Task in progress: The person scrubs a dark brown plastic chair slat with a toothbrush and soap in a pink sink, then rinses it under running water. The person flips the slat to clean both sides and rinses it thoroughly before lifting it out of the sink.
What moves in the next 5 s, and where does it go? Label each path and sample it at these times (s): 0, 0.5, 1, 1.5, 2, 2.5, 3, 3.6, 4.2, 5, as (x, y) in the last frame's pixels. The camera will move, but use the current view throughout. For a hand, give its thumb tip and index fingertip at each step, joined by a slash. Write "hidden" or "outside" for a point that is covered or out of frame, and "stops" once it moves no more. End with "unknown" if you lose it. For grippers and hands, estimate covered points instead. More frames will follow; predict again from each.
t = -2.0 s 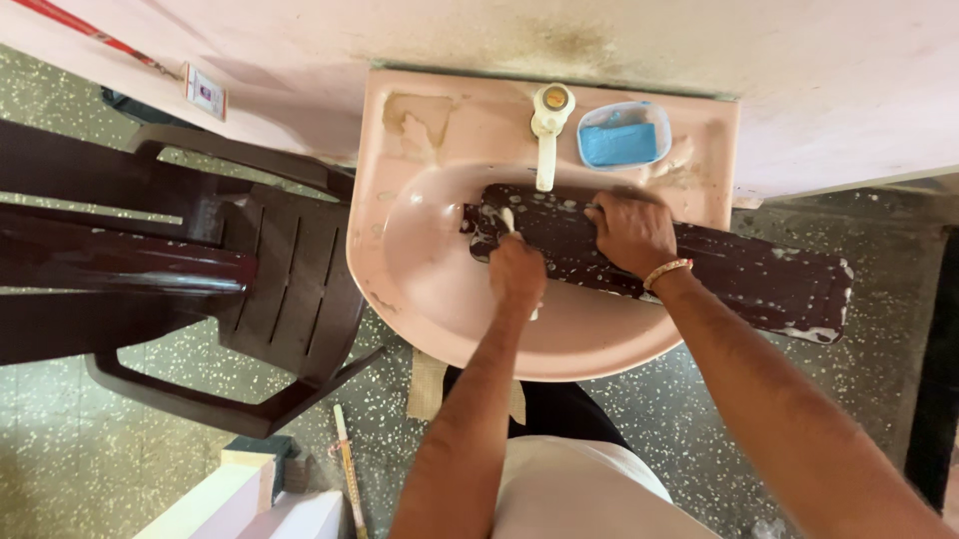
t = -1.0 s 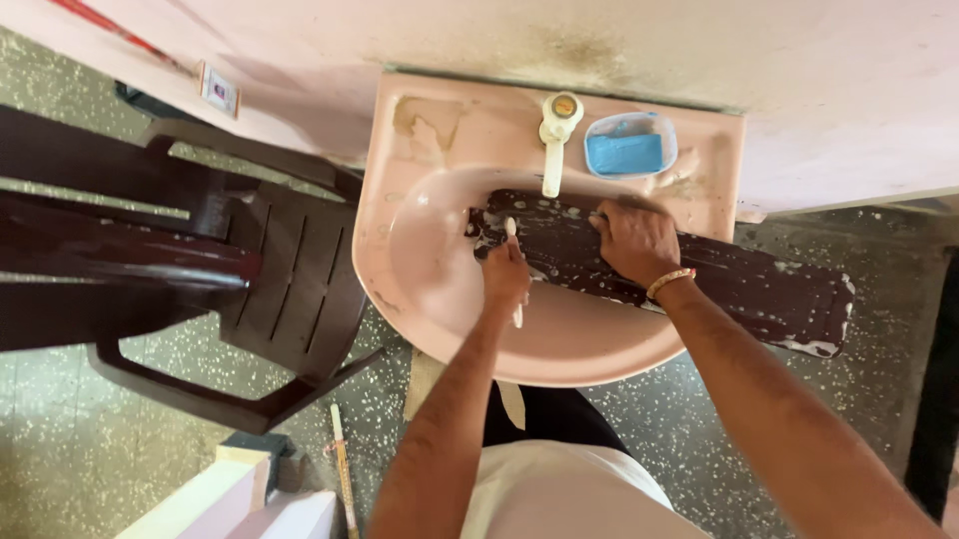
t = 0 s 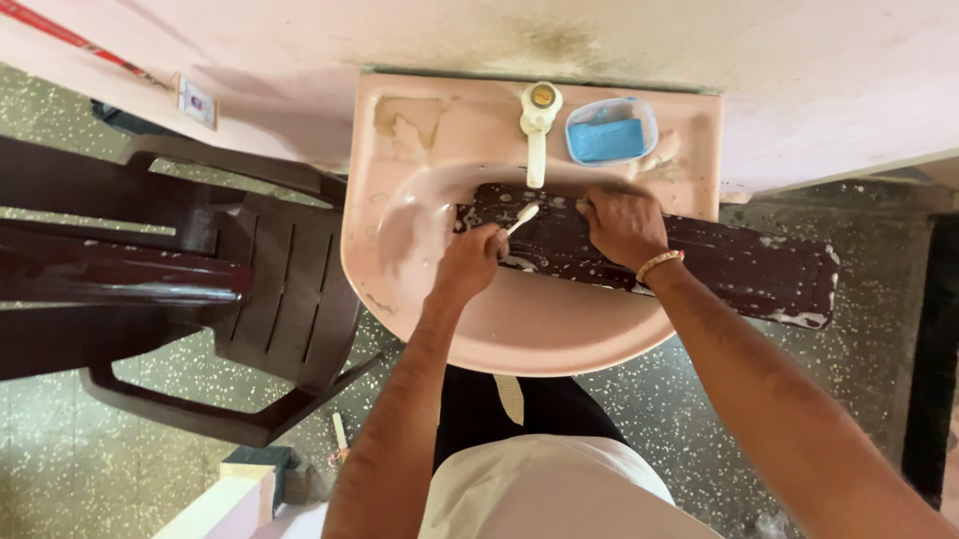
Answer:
long dark brown slat: (647, 255) (648, 252) (651, 245) (647, 250) (647, 251) (651, 248) (648, 247) (678, 254) (661, 253) (637, 245)
white and green toothbrush: (494, 240) (504, 228) (512, 214) (508, 215) (530, 242) (503, 239) (483, 247) (554, 256) (600, 256) (537, 245)
left hand: (500, 236)/(501, 251) (515, 221)/(497, 230) (517, 214)/(511, 224) (523, 215)/(524, 222) (535, 238)/(539, 241) (516, 243)/(521, 246) (501, 251)/(508, 254) (561, 261)/(563, 265) (605, 255)/(605, 259) (531, 242)/(532, 254)
right hand: (580, 206)/(592, 205) (595, 207)/(593, 201) (618, 210)/(626, 194) (630, 214)/(624, 199) (632, 215)/(623, 201) (631, 217)/(622, 201) (631, 215)/(622, 200) (685, 233)/(712, 211) (755, 233)/(826, 215) (734, 232)/(808, 219)

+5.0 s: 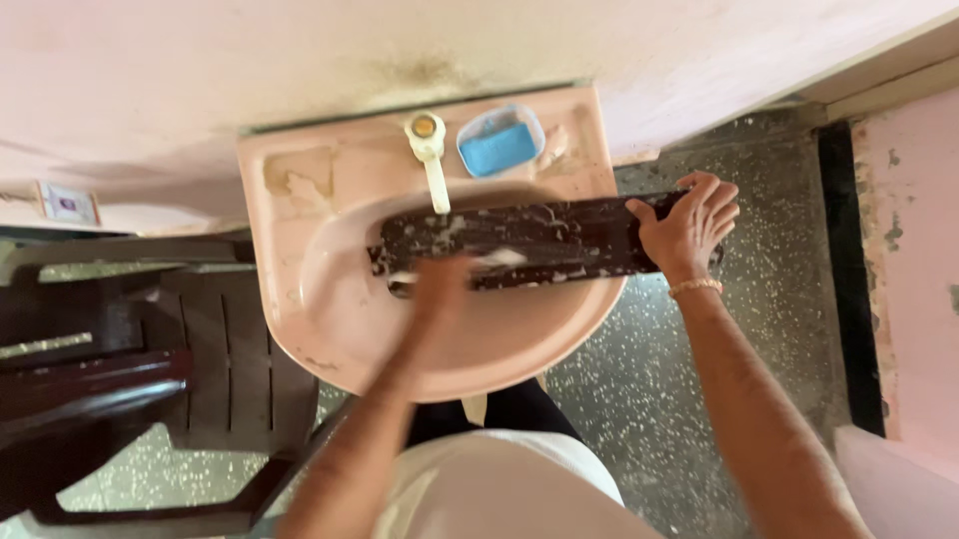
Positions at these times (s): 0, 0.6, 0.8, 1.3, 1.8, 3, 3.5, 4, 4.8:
long dark brown slat: (551, 241) (549, 238) (548, 239) (547, 241) (543, 241) (535, 241) (531, 240) (521, 244) (517, 244)
white and green toothbrush: (457, 266) (493, 271) (438, 269) (493, 265) (492, 254) (548, 246) (571, 243) (574, 233) (547, 225)
left hand: (451, 266)/(455, 276) (499, 277)/(502, 285) (455, 269)/(460, 270) (498, 263)/(503, 264) (491, 256)/(500, 256) (541, 253)/(558, 241) (579, 243)/(585, 243) (586, 227)/(592, 231) (565, 218)/(574, 216)
right hand: (632, 208)/(688, 182) (633, 208)/(688, 183) (633, 208)/(690, 183) (631, 205)/(686, 181) (630, 206)/(686, 181) (625, 202)/(687, 182) (671, 210)/(716, 185) (686, 214)/(702, 206) (696, 209)/(705, 205)

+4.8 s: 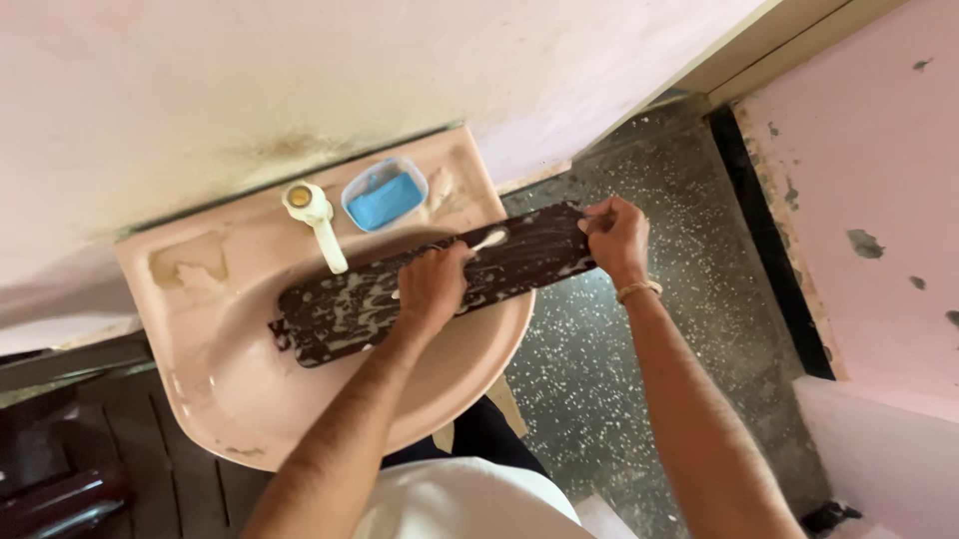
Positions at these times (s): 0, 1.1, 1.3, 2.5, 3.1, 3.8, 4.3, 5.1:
long dark brown slat: (441, 280) (460, 272) (463, 281) stops
white and green toothbrush: (453, 260) (389, 307) (380, 337) (372, 346) (379, 343) (412, 338) (349, 322) (224, 252)
left hand: (467, 251)/(477, 247) (384, 313)/(386, 313) (369, 342)/(376, 331) (338, 289)/(351, 282) (360, 257)/(368, 260) (318, 269)/(320, 270) (324, 307)/(334, 334) (219, 252)/(225, 245)
right hand: (587, 217)/(594, 211) (542, 216)/(540, 212) (409, 290)/(404, 284) (363, 279)/(356, 278) (368, 291)/(368, 274) (358, 285)/(345, 278) (362, 274)/(356, 268) (411, 310)/(403, 301)

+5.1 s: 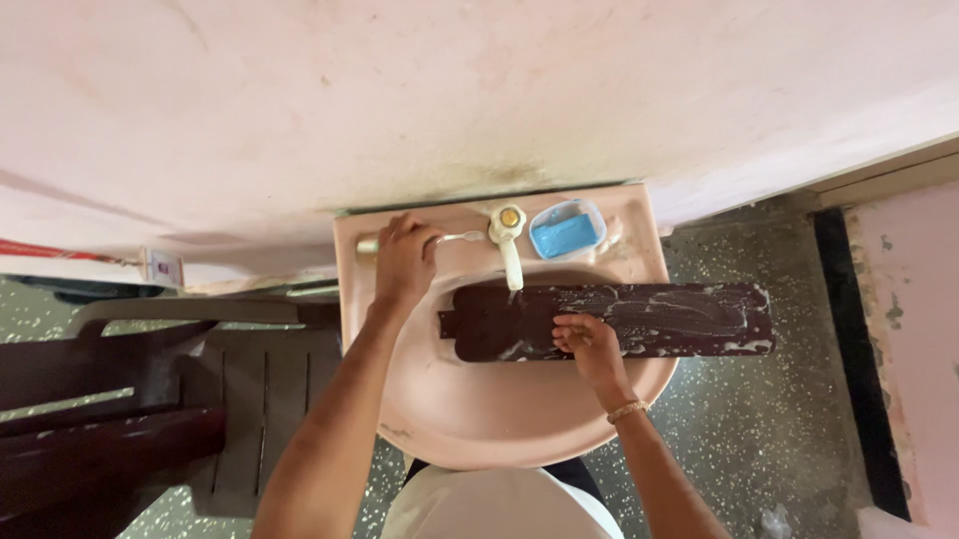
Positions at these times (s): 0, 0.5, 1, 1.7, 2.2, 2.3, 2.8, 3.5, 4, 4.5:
long dark brown slat: (608, 322) (608, 322) (608, 322) (608, 322) (608, 322) (616, 326) (617, 328) (581, 337) (560, 335) (472, 355)
left hand: (435, 242)/(442, 237) (456, 318)/(460, 306) (494, 296)/(507, 300) (483, 284)/(492, 278) (494, 295)/(493, 283) (478, 302)/(478, 286) (478, 320)/(457, 310) (428, 315)/(427, 327) (383, 336)/(388, 344) (277, 361)/(283, 372)
right hand: (565, 334)/(556, 324) (505, 294)/(493, 289) (531, 302)/(509, 295) (574, 314)/(555, 311) (528, 288)/(512, 291) (513, 283)/(497, 290) (518, 303)/(502, 305) (526, 290)/(508, 289) (590, 304)/(572, 301) (597, 316)/(584, 310)

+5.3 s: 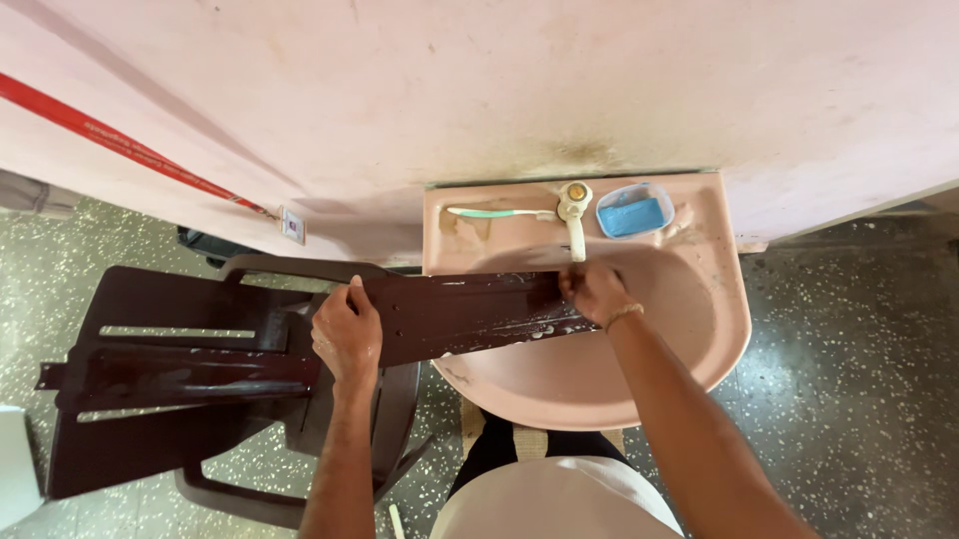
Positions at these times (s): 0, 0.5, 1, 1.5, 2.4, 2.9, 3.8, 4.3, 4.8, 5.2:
long dark brown slat: (487, 311) (489, 306) (484, 303) (484, 296) (477, 297) (500, 297) (487, 304) (496, 303) (493, 311) (514, 291)
left hand: (357, 280)/(360, 306) (361, 269)/(361, 301) (359, 264)/(359, 298) (369, 240)/(366, 258) (360, 238)/(358, 257) (391, 213)/(386, 225) (375, 243)/(364, 269) (387, 226)/(373, 261) (339, 254)/(350, 303) (364, 233)/(387, 244)
right hand: (570, 262)/(562, 265) (578, 273)/(559, 273) (578, 264)/(574, 264) (492, 278)/(478, 302) (569, 274)/(562, 276) (512, 275)/(492, 290) (556, 273)/(549, 280) (581, 285)/(574, 301) (605, 275)/(592, 293) (624, 309)/(623, 301)

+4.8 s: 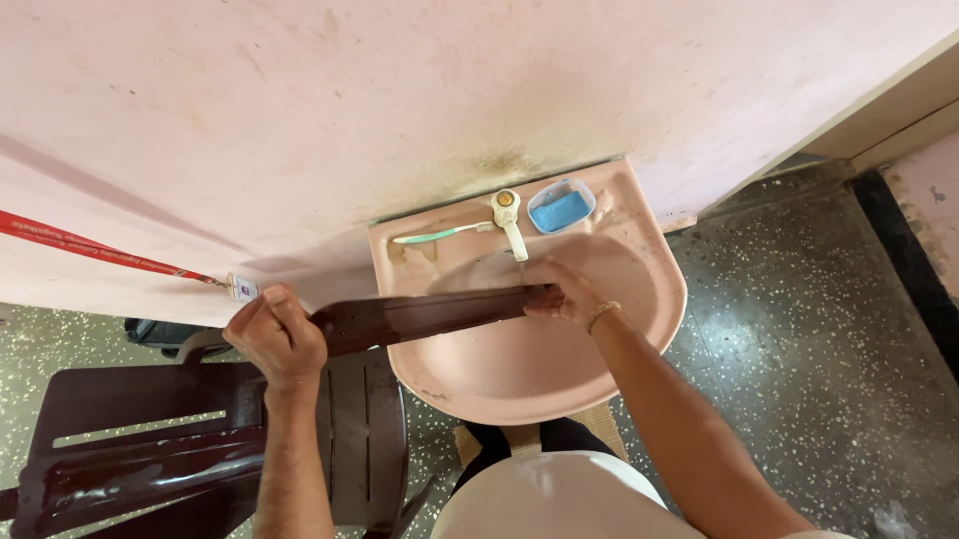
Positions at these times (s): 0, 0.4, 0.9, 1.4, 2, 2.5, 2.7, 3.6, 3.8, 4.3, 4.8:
long dark brown slat: (437, 313) (456, 293) (462, 303) (459, 292) (459, 292) (459, 292) (459, 292) (457, 300) (470, 301) (483, 302) (524, 301)
left hand: (273, 285)/(296, 332) (298, 264)/(326, 272) (339, 296)/(331, 301) (470, 268)/(474, 268) (527, 272)/(539, 253) (512, 254)/(514, 255) (505, 258)/(515, 251) (497, 322)/(489, 324) (506, 321)/(503, 324) (511, 319)/(514, 318) (540, 320)/(537, 313)
right hand: (548, 266)/(542, 286) (573, 295)/(572, 288) (557, 309)/(551, 315) (528, 269)/(517, 270) (576, 281)/(565, 288) (573, 272)/(560, 281) (547, 257)/(532, 264) (527, 264)/(514, 269) (522, 269)/(505, 263) (534, 269)/(518, 273) (552, 247)/(548, 263)

